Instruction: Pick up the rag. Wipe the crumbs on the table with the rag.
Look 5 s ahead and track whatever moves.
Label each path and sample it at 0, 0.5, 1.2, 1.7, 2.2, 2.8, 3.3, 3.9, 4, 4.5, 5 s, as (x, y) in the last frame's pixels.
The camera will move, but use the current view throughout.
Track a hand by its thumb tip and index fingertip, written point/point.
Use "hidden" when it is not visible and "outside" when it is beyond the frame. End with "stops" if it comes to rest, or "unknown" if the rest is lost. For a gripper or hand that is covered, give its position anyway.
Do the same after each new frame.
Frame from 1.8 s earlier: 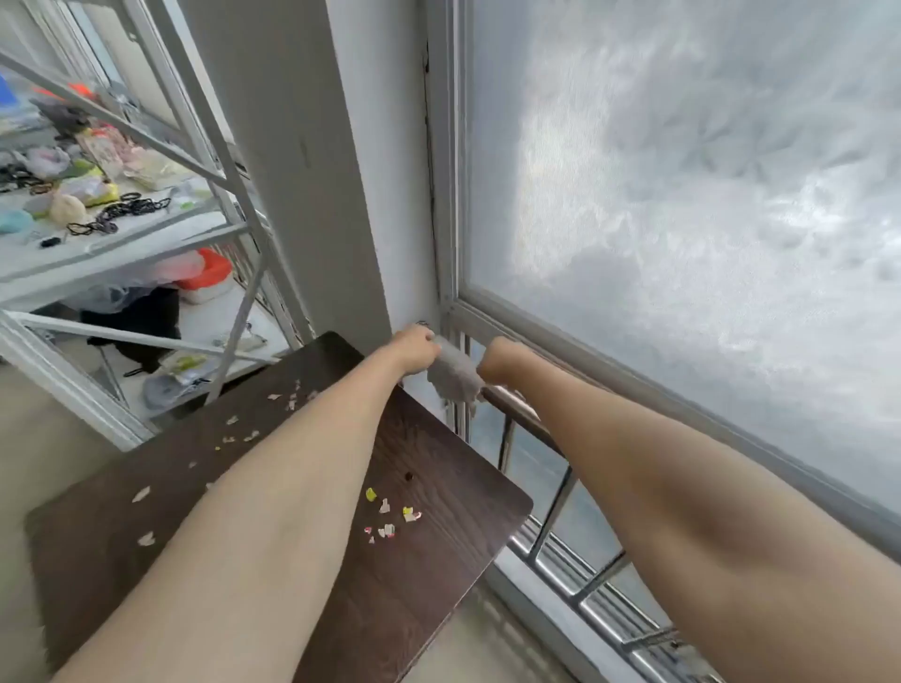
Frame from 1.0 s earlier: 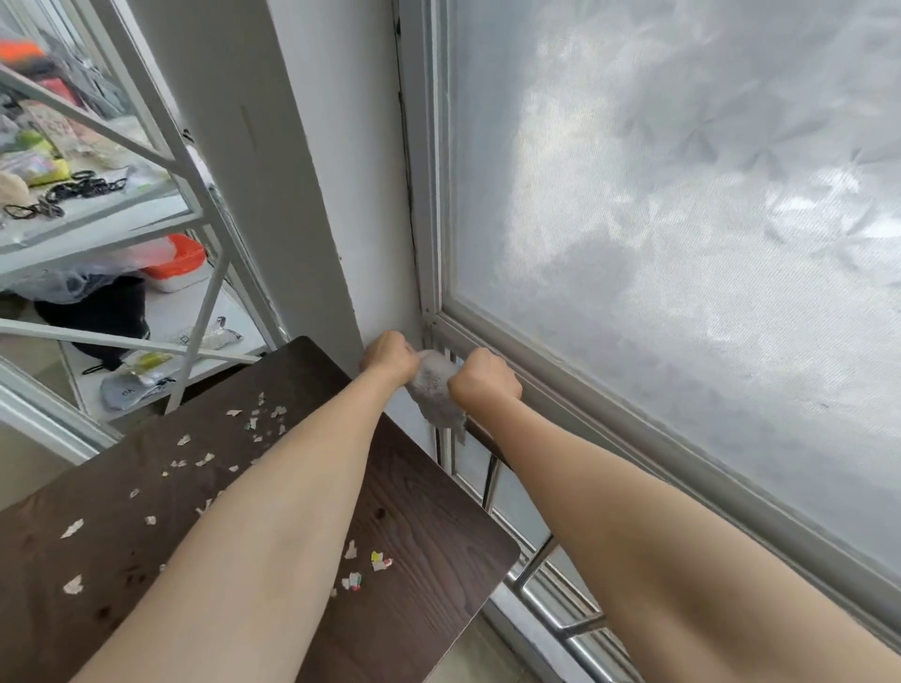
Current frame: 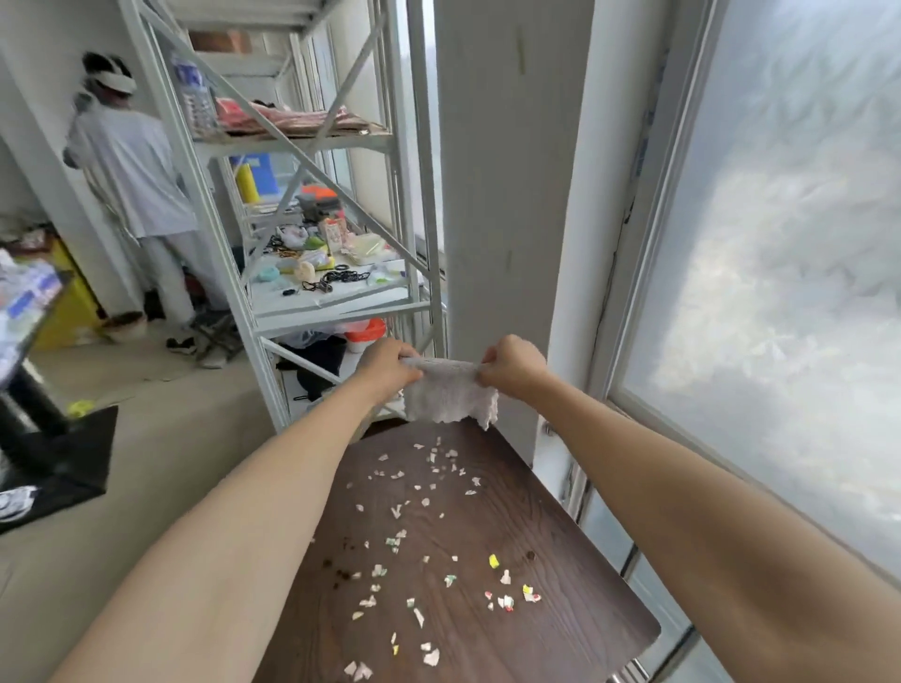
white-gray rag: (449, 390) (409, 380) (391, 366) (404, 415) (446, 445) (471, 416) (468, 443) (440, 425) (448, 419) (385, 453) (390, 451)
colored paper crumbs: (420, 542) (420, 542) (420, 542) (420, 542) (420, 542) (420, 542) (415, 563) (410, 550) (411, 551) (410, 554) (397, 570)
left hand: (423, 376)/(425, 371) (377, 348)/(364, 346) (346, 371)/(365, 369) (383, 398)/(383, 380) (409, 436)/(406, 429) (370, 497)/(371, 481) (342, 515)/(341, 500) (342, 515)/(339, 500) (341, 515)/(339, 500) (342, 514)/(339, 500) (302, 535)/(302, 516)
right hand: (488, 376)/(487, 378) (422, 352)/(433, 367) (441, 373)/(421, 371) (382, 401)/(398, 405) (439, 442)/(447, 447) (485, 426)/(488, 424) (484, 454)/(482, 449) (459, 432)/(452, 428) (465, 425)/(464, 421) (407, 458)/(396, 454) (407, 450)/(401, 450)

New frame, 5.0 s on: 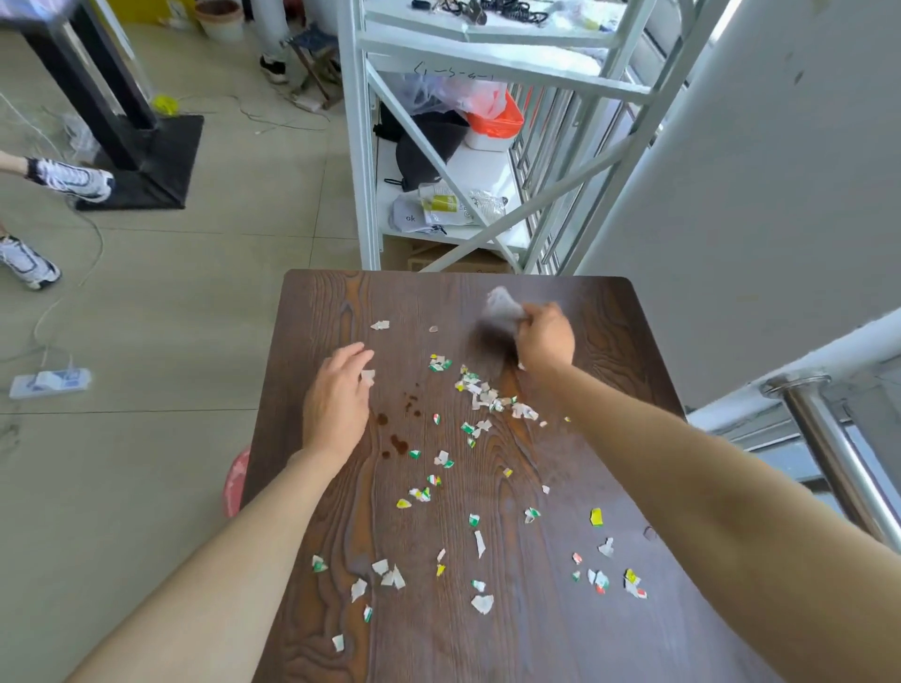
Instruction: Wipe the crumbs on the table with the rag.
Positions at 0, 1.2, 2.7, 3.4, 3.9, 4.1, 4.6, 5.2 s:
white-gray rag: (504, 311) (384, 305) (450, 448) (573, 402) (583, 438) (636, 449) (472, 464) (609, 473)
colored paper crumbs: (465, 465) (427, 467) (436, 485) stops
left hand: (361, 378)/(367, 352) (310, 409)/(313, 382) (318, 453)/(326, 419) (318, 456)/(336, 425) (321, 458)/(339, 425) (318, 458)/(340, 425) (315, 460)/(339, 421) (272, 529)/(297, 491)
right hand: (530, 321)/(519, 315) (413, 314)/(402, 306) (482, 452)/(456, 433) (598, 434)/(583, 409) (592, 448)/(590, 425) (659, 487)/(651, 459) (498, 503)/(484, 480) (633, 500)/(622, 474)

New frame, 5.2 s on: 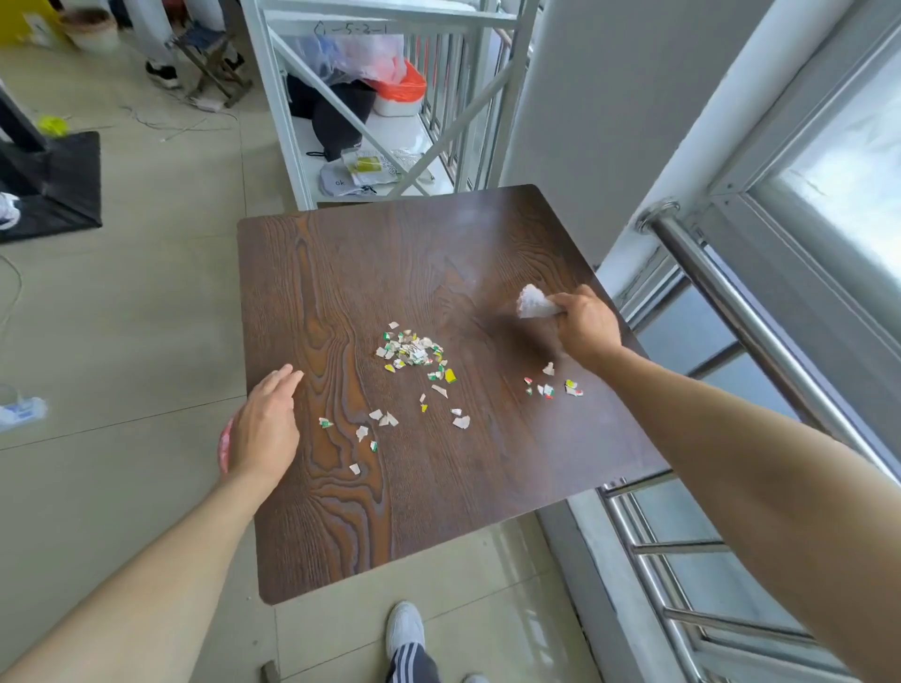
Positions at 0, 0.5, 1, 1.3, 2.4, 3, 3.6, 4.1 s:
white-gray rag: (536, 304) (549, 352) (487, 358) (553, 360) (437, 420) (399, 420) (344, 375) (419, 345)
colored paper crumbs: (412, 355) (412, 355) (418, 359) (420, 359) (403, 366) (394, 363) (401, 354) (379, 351)
left hand: (280, 402)/(294, 374) (286, 436)/(301, 392) (283, 434)/(299, 385) (282, 444)/(297, 399) (286, 439)/(295, 401) (285, 446)/(289, 405) (285, 445)/(284, 405) (299, 416)/(291, 378)
right hand: (556, 315)/(547, 305) (565, 380)/(560, 369) (520, 374)/(501, 362) (579, 384)/(569, 363) (447, 431)/(457, 418) (406, 423)/(419, 413) (344, 377)/(371, 379) (423, 330)/(425, 340)

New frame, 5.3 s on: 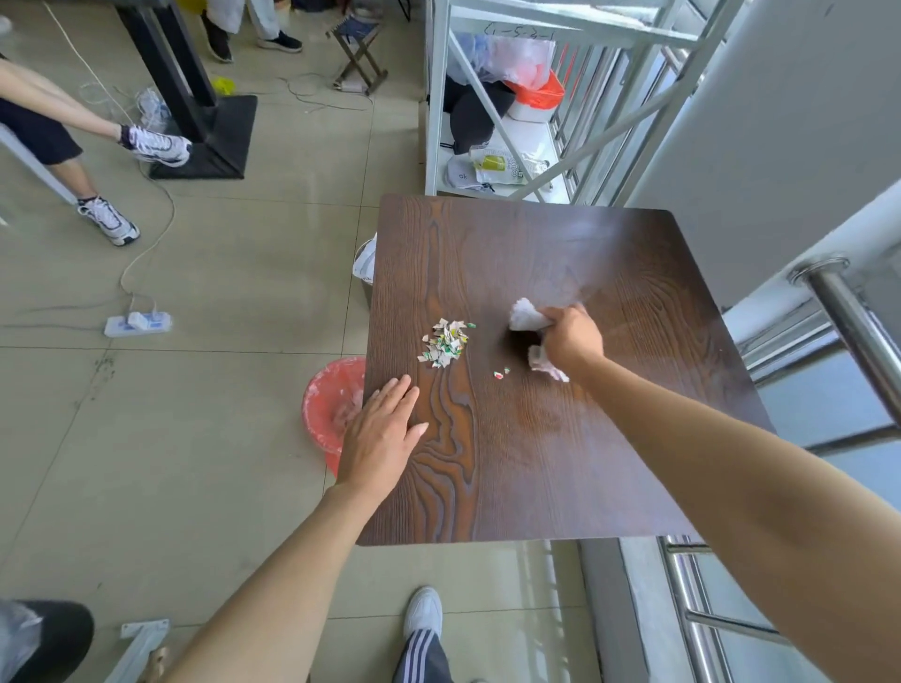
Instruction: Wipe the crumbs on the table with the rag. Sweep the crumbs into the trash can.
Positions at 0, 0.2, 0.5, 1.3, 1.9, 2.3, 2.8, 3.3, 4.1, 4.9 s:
white-gray rag: (536, 335) (546, 366) (498, 350) (477, 298) (408, 291) (460, 343) (406, 327) (375, 309) (331, 323) (317, 316)
colored paper crumbs: (445, 342) (445, 342) (445, 343) (401, 317) (391, 324) (391, 325) (378, 320) (352, 321) hidden hidden
left hand: (421, 422)/(412, 385) (419, 432)/(409, 392) (420, 432)/(408, 390) (422, 417)/(409, 375) (422, 424)/(407, 384) (420, 420)/(407, 379) (421, 418)/(407, 372) (419, 413)/(410, 366) (408, 405)/(408, 380) (385, 401)/(393, 386)
right hand: (550, 338)/(535, 321) (553, 363)/(556, 354) (495, 354)/(508, 358) (493, 292)/(495, 290) (425, 296)/(412, 281) (465, 326)/(473, 317) (411, 320)/(425, 308) (383, 305)/(390, 292) (348, 315)/(342, 297) (344, 335)/(334, 298)

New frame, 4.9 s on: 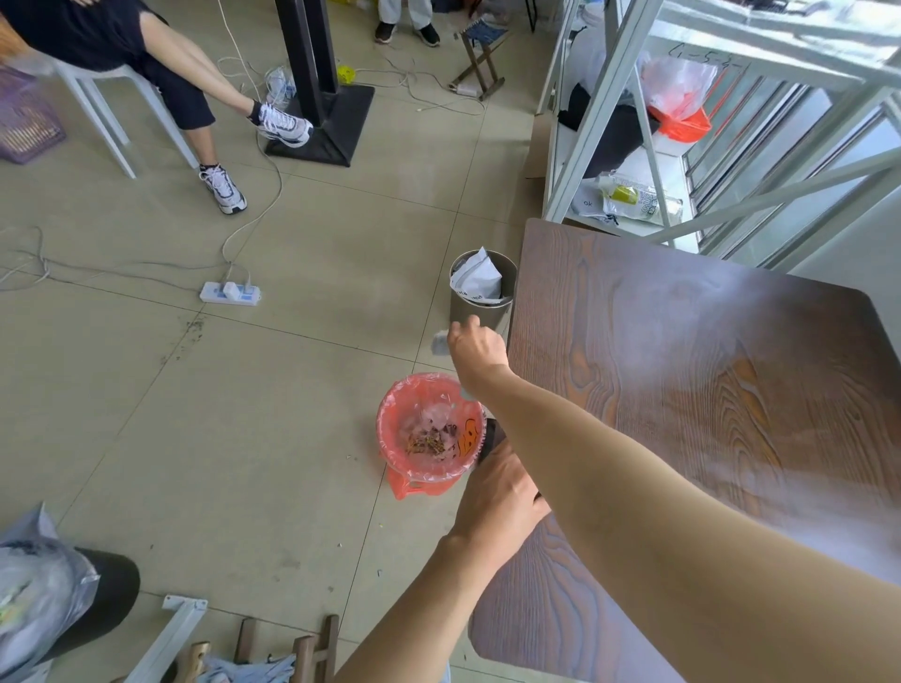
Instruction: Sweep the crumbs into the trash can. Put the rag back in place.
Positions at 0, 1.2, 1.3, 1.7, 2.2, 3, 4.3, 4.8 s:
white-gray rag: (443, 345) (489, 316) (487, 317) (495, 322) (508, 313) (514, 294) (665, 305) outside
left hand: (537, 484)/(555, 471) (458, 331)/(451, 316) (470, 317)/(459, 306) (465, 324)/(473, 326) (451, 333)/(457, 334) (466, 335)/(483, 339) (661, 278)/(644, 275) outside
right hand: (468, 372)/(464, 328) (487, 300)/(498, 314) (485, 301)/(496, 316) (509, 305)/(506, 309) (525, 293)/(517, 297) (540, 278)/(533, 277) (686, 281)/(710, 297) outside

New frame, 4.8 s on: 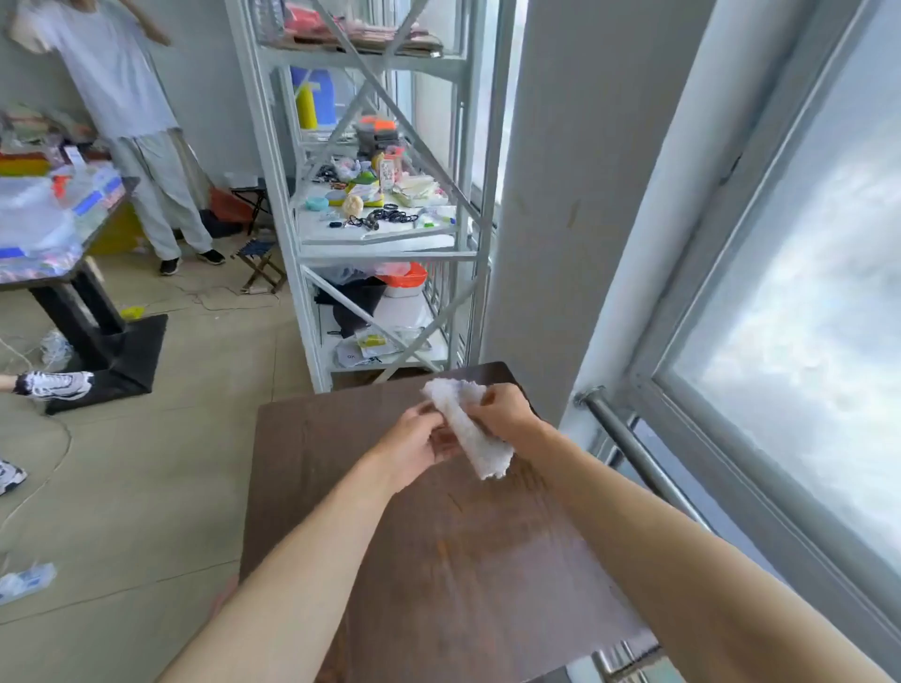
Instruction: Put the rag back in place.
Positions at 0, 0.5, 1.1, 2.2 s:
white-gray rag: (470, 427) (615, 445) (622, 440) (635, 460)
left hand: (453, 420)/(467, 405) (563, 424)/(573, 429) (599, 427)/(593, 433) (630, 437)/(642, 418)
right hand: (463, 405)/(482, 411) (646, 416)/(660, 427) (655, 423)/(649, 418) (668, 459)/(661, 445)

